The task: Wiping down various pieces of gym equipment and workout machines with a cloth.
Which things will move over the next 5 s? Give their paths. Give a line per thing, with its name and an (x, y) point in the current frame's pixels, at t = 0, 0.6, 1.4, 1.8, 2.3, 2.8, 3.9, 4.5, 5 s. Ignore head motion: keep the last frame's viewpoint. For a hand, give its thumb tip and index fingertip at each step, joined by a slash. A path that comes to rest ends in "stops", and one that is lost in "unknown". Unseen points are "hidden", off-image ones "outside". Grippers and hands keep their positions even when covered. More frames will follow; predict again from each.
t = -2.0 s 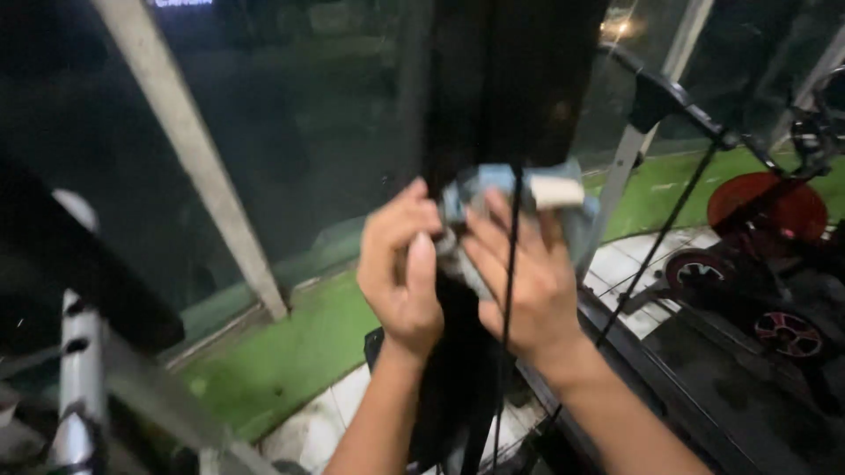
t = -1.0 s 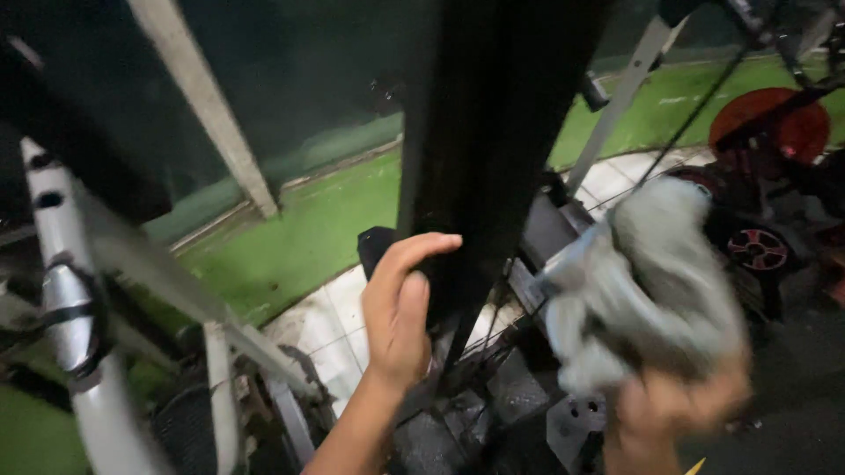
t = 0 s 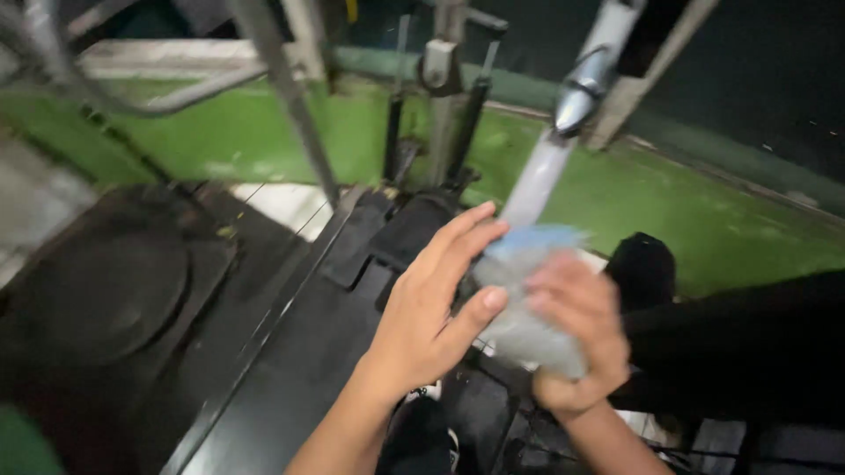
blue-gray cleaning cloth: (528, 293) (447, 384) (141, 338) (44, 266) (46, 126) outside outside outside (9, 26)
left hand: (502, 297)/(499, 234) (369, 415)/(376, 369) (97, 330)/(86, 313) (9, 260)/outside outside outside outside outside outside
right hand: (530, 345)/(533, 298) (463, 400)/(449, 371) (138, 331)/(152, 295) (40, 259)/(69, 217) (68, 101)/(77, 89) outside outside outside/(11, 20) (8, 22)/(30, 29)

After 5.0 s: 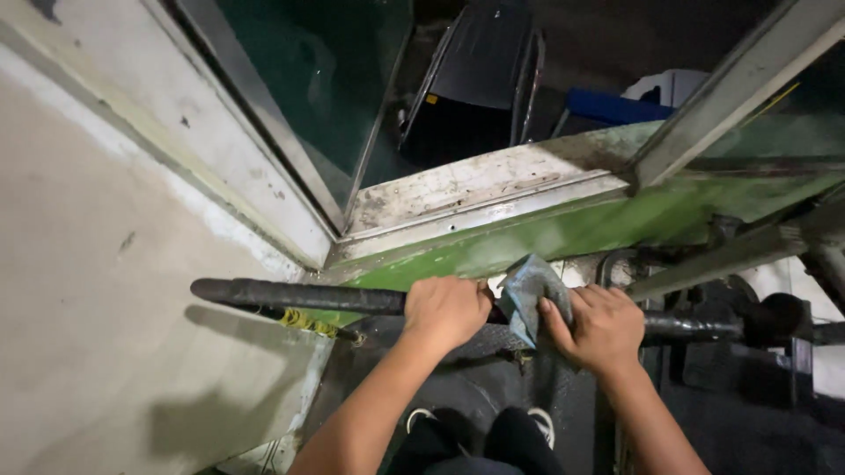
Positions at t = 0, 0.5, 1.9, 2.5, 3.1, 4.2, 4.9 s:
blue-gray cleaning cloth: (535, 297) (526, 288) (586, 310) (415, 304) (480, 272) (192, 251) (174, 277)
left hand: (485, 288)/(471, 297) (504, 288)/(489, 293) (518, 283)/(500, 295) (384, 272)/(378, 273) (443, 246)/(439, 240) (193, 267)/(223, 243) (173, 280)/(185, 258)
right hand: (544, 298)/(568, 303) (537, 286)/(558, 291) (604, 329)/(619, 301) (432, 327)/(439, 290) (494, 305)/(497, 276) (223, 270)/(210, 239) (196, 291)/(194, 262)

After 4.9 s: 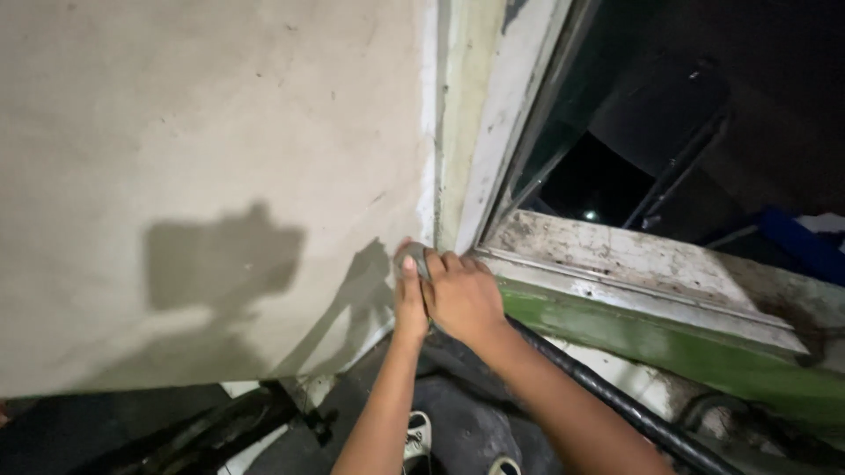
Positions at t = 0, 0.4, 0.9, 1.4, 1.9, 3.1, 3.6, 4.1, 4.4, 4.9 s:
blue-gray cleaning cloth: (415, 259) (523, 306) (572, 309) (614, 326) (754, 433) outside outside outside outside outside
left hand: (407, 259)/(412, 240) (536, 319)/(515, 269) (594, 322)/(559, 294) (638, 344)/(614, 305) (741, 416)/(717, 405) outside outside outside outside outside
right hand: (426, 280)/(434, 253) (547, 357)/(545, 315) (566, 353)/(582, 330) (612, 385)/(623, 351) (773, 464)/(794, 447) outside outside outside outside outside

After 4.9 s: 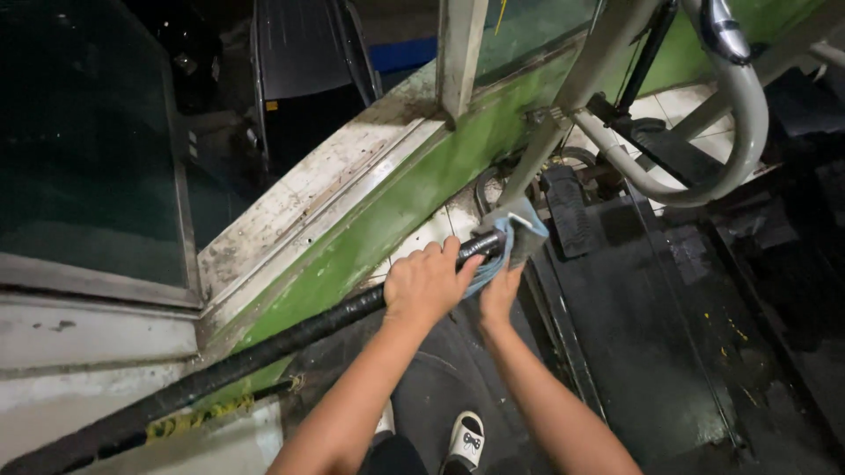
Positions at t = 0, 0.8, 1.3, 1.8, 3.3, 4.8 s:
blue-gray cleaning cloth: (511, 237) (515, 218) (463, 231) (471, 233) (481, 228) (451, 237)
left hand: (479, 258)/(448, 255) (475, 260)/(450, 248) (459, 273)/(440, 274) (472, 278)/(445, 271) (451, 287)/(432, 269) (470, 270)/(451, 257)
right hand: (507, 253)/(512, 236) (519, 230)/(515, 213) (471, 232)/(474, 228) (481, 220)/(474, 229) (496, 223)/(484, 229) (487, 236)/(467, 247)

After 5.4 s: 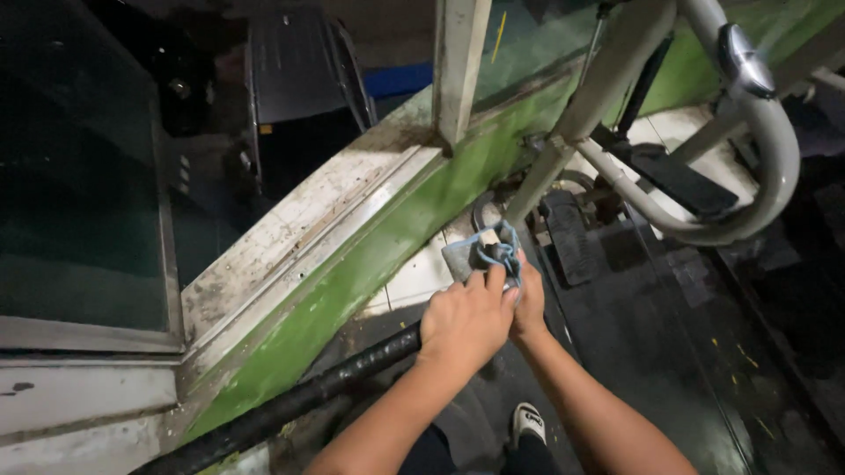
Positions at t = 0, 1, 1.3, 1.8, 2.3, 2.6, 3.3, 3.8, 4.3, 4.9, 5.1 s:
blue-gray cleaning cloth: (482, 256) (475, 227) (466, 257) (481, 216) (449, 330) (410, 304) outside outside outside outside outside
left hand: (514, 297)/(491, 283) (498, 277)/(449, 259) (469, 268)/(438, 253) (465, 279)/(437, 259) (449, 335)/(411, 289) (440, 422)/(389, 418) outside outside outside outside outside
right hand: (522, 263)/(500, 267) (500, 253)/(485, 232) (473, 279)/(463, 262) (481, 251)/(476, 227) (451, 316)/(444, 299) (432, 321)/(412, 303) outside outside outside outside outside

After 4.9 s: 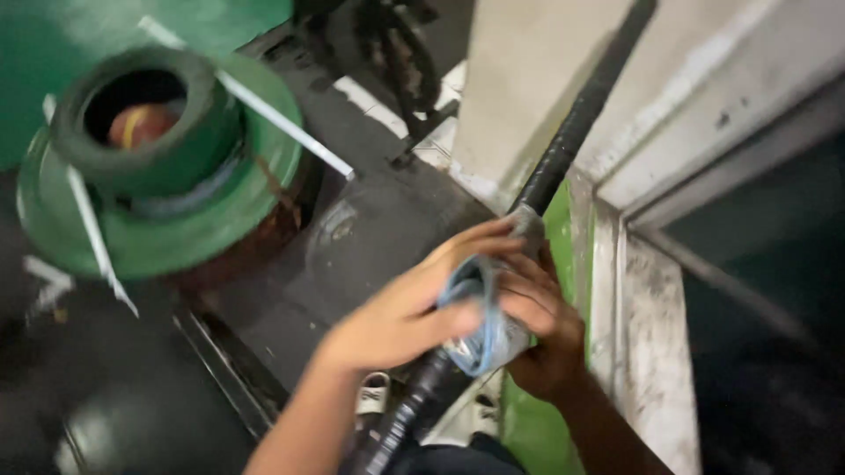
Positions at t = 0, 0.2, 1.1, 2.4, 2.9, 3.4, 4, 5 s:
blue-gray cleaning cloth: (486, 301) (484, 219) (370, 188) (584, 113) (510, 224) (513, 204) (316, 395) (325, 357)
left hand: (477, 307)/(502, 237) (337, 401)/(378, 298) (211, 342)/(186, 290) (611, 179)/(586, 105) (516, 251)/(489, 213) (551, 350)/(544, 298) (316, 465)/(257, 409) (244, 405)/(239, 405)
right hand: (510, 303)/(513, 265) (474, 244)/(489, 201) (348, 217)/(375, 192) (567, 144)/(563, 114) (515, 247)/(512, 229) (505, 226)/(506, 195) (265, 458)/(263, 397) (303, 396)/(289, 395)

